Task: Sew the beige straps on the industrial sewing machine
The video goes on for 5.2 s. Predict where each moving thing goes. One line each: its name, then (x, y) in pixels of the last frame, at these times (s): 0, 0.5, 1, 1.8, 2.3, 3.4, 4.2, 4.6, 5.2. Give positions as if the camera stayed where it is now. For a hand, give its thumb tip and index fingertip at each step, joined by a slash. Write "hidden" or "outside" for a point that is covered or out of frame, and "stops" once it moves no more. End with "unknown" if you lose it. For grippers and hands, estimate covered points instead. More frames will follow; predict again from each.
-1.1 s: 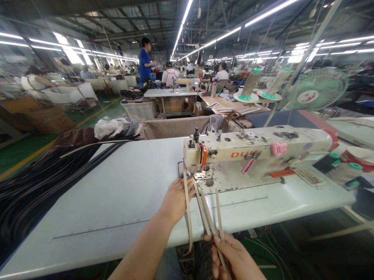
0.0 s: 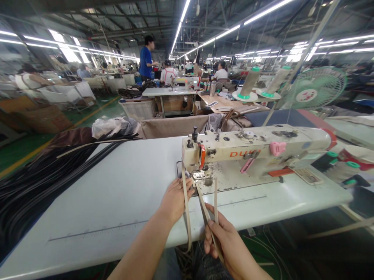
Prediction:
beige strap: (205, 212) (202, 207) (199, 202) (203, 213) (203, 217) stops
beige strap: (216, 210) (210, 202) (208, 199) (215, 212) (215, 219) stops
right hand: (206, 216)/(205, 205) (201, 209)/(201, 199) (197, 202)/(197, 194) (205, 224)/(201, 223) (207, 235)/(200, 233) (207, 238)/(201, 240) stops

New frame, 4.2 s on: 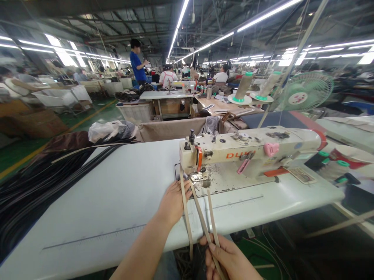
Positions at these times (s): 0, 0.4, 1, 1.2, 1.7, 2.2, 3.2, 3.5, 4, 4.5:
beige strap: (213, 222) (213, 223) (213, 223) (213, 223) (213, 222) (213, 222) (212, 222) (212, 221) (213, 220) (219, 218)
right hand: (208, 240)/(201, 244) (207, 241)/(201, 244) (207, 240)/(200, 243) (207, 239)/(200, 243) (207, 240)/(201, 244) (207, 241)/(201, 244) (207, 241)/(201, 244) (205, 241)/(199, 243) (209, 238)/(202, 241) (219, 231)/(211, 226)

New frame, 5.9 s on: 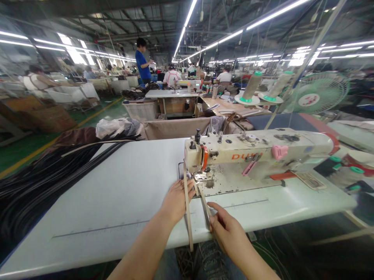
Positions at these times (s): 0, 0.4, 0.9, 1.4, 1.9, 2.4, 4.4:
beige strap: (207, 211) (204, 206) (200, 201) (199, 200) (202, 213) (204, 220) hidden
right hand: (210, 215)/(206, 204) (206, 211)/(202, 199) (201, 206)/(197, 197) (202, 204)/(196, 195) (207, 222)/(201, 211) (210, 245)/(211, 254) outside

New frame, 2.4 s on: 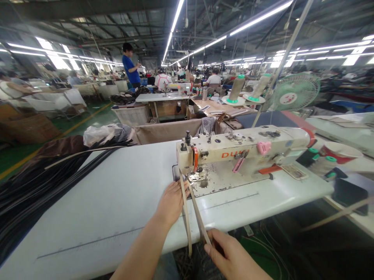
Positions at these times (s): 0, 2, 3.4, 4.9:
bunch of beige straps: hidden hidden (253, 247) (225, 237)
right hand: (206, 243)/(207, 252) (350, 279)/(355, 274) (254, 263)/(238, 254) (225, 243)/(218, 250)

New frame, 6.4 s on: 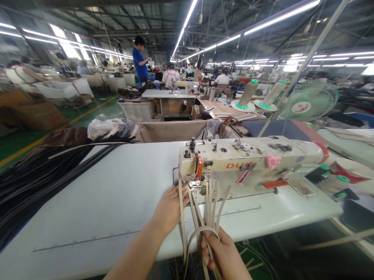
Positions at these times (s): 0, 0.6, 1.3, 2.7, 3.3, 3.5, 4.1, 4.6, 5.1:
beige strap: (195, 218) (194, 214) (196, 213) (193, 207) (194, 215) (194, 217) (194, 220) stops
bunch of beige straps: (210, 231) (208, 227) (208, 230) (201, 217) (206, 231) (207, 236) (207, 239) stops
right hand: (204, 225)/(202, 226) (200, 222)/(198, 220) (200, 224)/(200, 223) (192, 213)/(193, 214) (197, 226)/(197, 235) (198, 233)/(199, 245) (200, 236)/(198, 248) stops

